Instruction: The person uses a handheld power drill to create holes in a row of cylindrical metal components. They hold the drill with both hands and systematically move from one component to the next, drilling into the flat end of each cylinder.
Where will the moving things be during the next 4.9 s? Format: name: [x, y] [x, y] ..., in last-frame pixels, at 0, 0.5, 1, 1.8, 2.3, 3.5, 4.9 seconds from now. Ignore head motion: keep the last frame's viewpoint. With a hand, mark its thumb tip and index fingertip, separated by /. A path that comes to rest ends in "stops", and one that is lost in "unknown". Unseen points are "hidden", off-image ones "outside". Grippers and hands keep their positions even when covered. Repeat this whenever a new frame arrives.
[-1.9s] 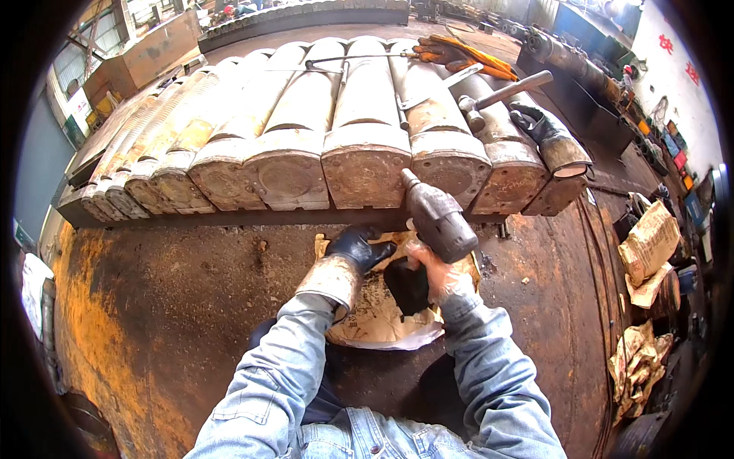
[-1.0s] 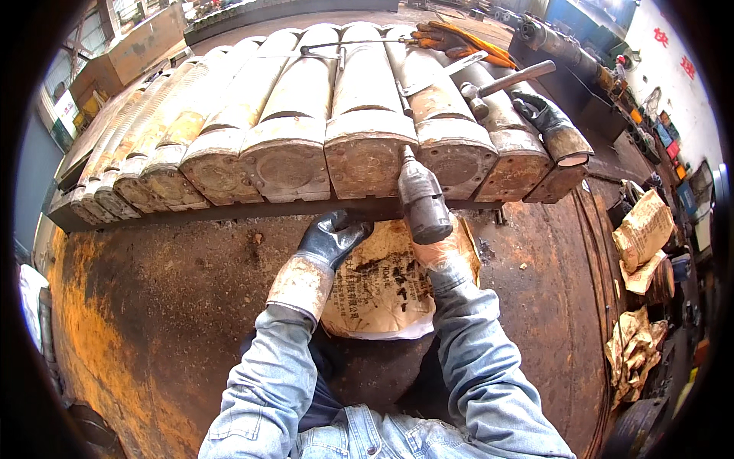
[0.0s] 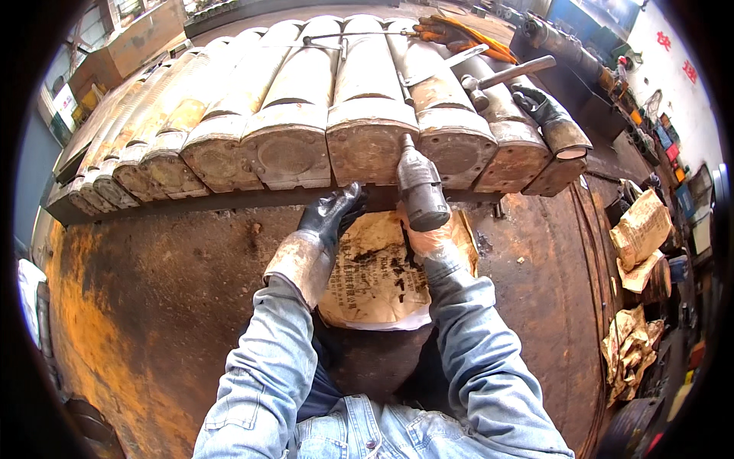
dark cordless impact drill: [421, 192] [434, 209] [451, 238] [430, 232] [427, 230] [424, 226] [406, 214]
left hand: [355, 186]/[359, 191] [373, 159]/[402, 177] [397, 171]/[428, 174] [372, 181]/[380, 176] [365, 178]/[380, 179] [366, 191]/[374, 184] [369, 197]/[364, 194]
right hand: [397, 175]/[400, 166] [408, 234]/[409, 224] [426, 270]/[422, 252] [411, 265]/[411, 258] [407, 258]/[409, 257] [405, 255]/[402, 253] [400, 218]/[400, 208]

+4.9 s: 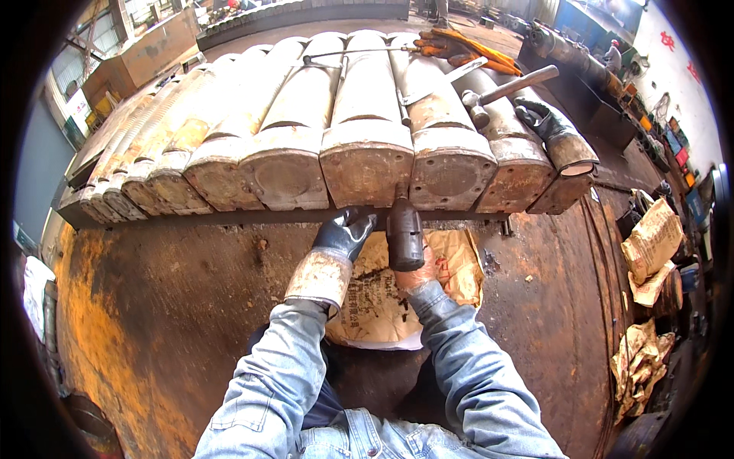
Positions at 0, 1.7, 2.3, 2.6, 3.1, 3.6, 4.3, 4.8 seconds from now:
dark cordless impact drill: [405, 235] [429, 256] [440, 263] [443, 264] [434, 281] [413, 281] [410, 273] [404, 270]
left hand: [367, 218]/[364, 215] [386, 192]/[419, 206] [390, 196]/[413, 199] [395, 206]/[405, 203] [386, 227]/[393, 224] [360, 218]/[376, 227] [364, 209]/[394, 214] [378, 248]/[385, 229]
right hand: [399, 239]/[399, 229] [405, 283]/[405, 271] [415, 291]/[417, 286] [417, 294]/[417, 280] [413, 309]/[413, 305] [388, 307]/[392, 303] [385, 300]/[389, 303] [382, 300]/[385, 283]

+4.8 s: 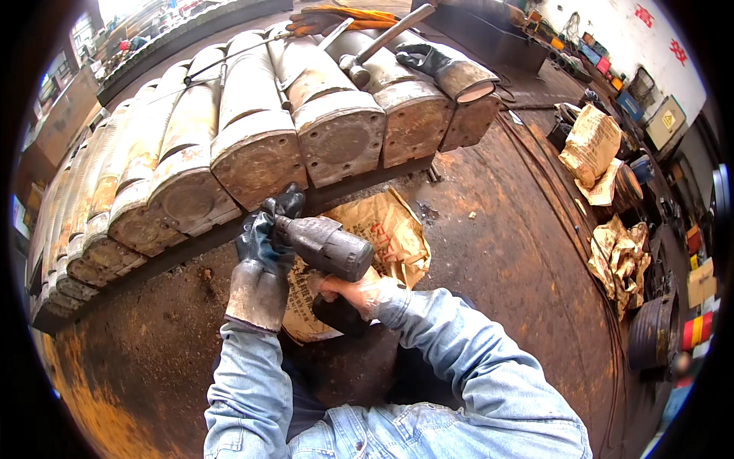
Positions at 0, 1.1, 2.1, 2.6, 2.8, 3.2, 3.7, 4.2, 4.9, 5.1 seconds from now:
dark cordless impact drill: [326, 248] [326, 222] [312, 229] [307, 234] [303, 235] [306, 234] [321, 226] [319, 232] [311, 235] [302, 236]
left hand: [284, 235]/[286, 215] [299, 240]/[294, 236] [246, 234]/[249, 232] [245, 233]/[249, 232] [247, 234]/[250, 232] [232, 242]/[235, 241] [244, 239]/[244, 237] stops
right hand: [314, 284]/[312, 267] [308, 249]/[313, 252] [292, 253]/[294, 243] [303, 241]/[294, 240] [322, 232]/[304, 231] [286, 254]/[288, 246] [319, 223]/[317, 211] [317, 223]/[317, 216] [308, 239]/[313, 219] [304, 249]/[307, 224]

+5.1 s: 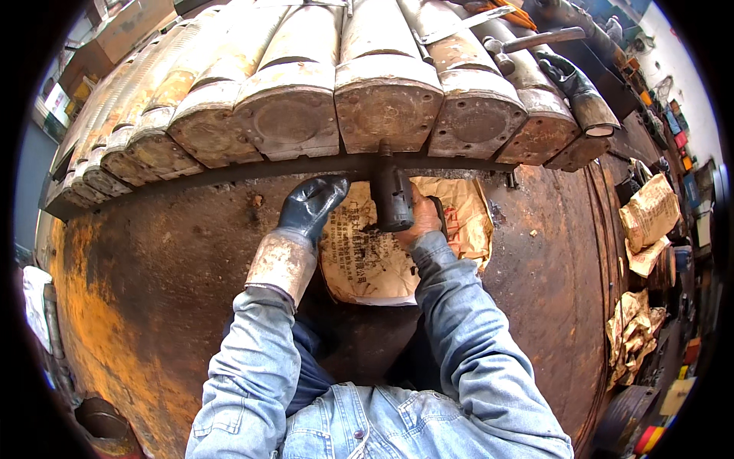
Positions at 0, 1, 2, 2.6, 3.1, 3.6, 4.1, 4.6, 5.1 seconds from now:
dark cordless impact drill: [392, 197] [397, 194] [447, 230] [445, 229] [436, 224] [432, 222] [417, 199] [385, 177] [374, 184]
left hand: [343, 187]/[341, 182] [343, 176]/[342, 178] [414, 152]/[449, 164] [392, 152]/[423, 158] [391, 158]/[397, 159] [376, 149]/[397, 153] [364, 180]/[360, 178] [315, 170]/[313, 177] [287, 165]/[291, 167]
right hand: [390, 211]/[401, 187] [397, 209]/[410, 187] [424, 265]/[422, 258] [420, 262]/[418, 260] [412, 262]/[412, 256] [410, 257]/[408, 248] [393, 233]/[392, 234] [357, 200]/[358, 189] [367, 192]/[363, 182]

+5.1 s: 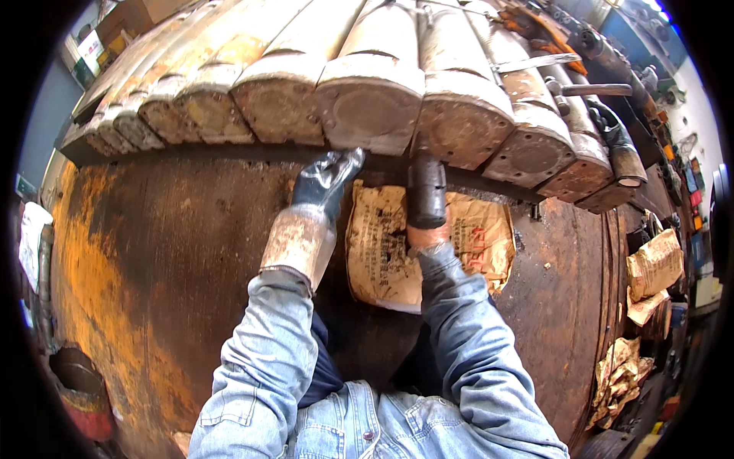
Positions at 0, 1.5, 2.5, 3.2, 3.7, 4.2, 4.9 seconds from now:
dark cordless impact drill: [427, 192] [468, 236] [470, 200] [434, 170] [439, 172] [470, 184] [497, 260]
left hand: [352, 156]/[350, 159] [437, 154]/[464, 170] [413, 190]/[407, 180] [372, 176]/[368, 173] [366, 176]/[365, 169] [397, 144]/[406, 157] [473, 172]/[497, 182]
right hand: [419, 198]/[416, 188] [438, 265]/[437, 257] [437, 224]/[438, 220] [444, 171]/[434, 163] [435, 177]/[433, 162] [436, 192]/[445, 167] [468, 284]/[468, 276]

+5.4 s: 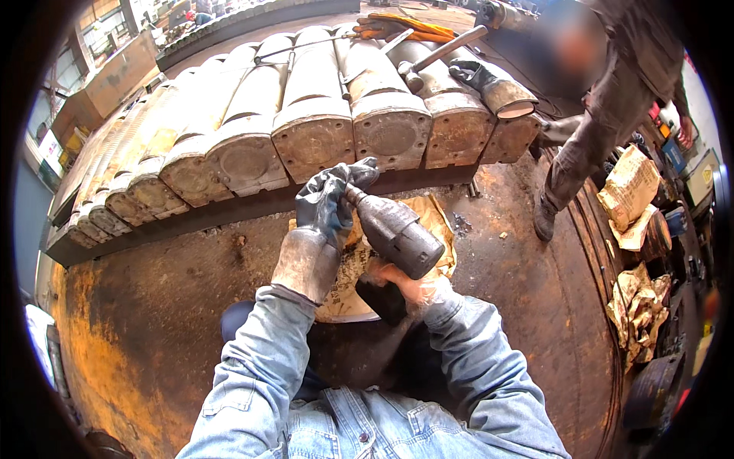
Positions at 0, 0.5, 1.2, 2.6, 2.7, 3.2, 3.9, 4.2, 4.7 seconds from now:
dark cordless impact drill: [398, 235] [432, 225] [458, 216] [383, 204] [369, 207] [352, 213] [312, 230] [320, 240] [296, 240]
brown printed paper sack: [369, 262] [369, 262] [374, 261] [316, 266] [301, 266] [282, 273] stops
left hand: [334, 168]/[359, 168] [355, 218]/[356, 218] [309, 270]/[296, 273] [244, 281]/[236, 282] [233, 282]/[225, 282] [201, 269]/[192, 269] [252, 390]/[247, 385] [288, 378]/[282, 376] [272, 377]/[268, 372]
right hand: [379, 271]/[374, 258] [398, 255]/[399, 229] [423, 243]/[425, 223] [355, 239]/[363, 218] [343, 239]/[352, 221] [327, 245]/[334, 224] [299, 267]/[293, 239] [303, 268]/[300, 249] [284, 256]/[289, 243]

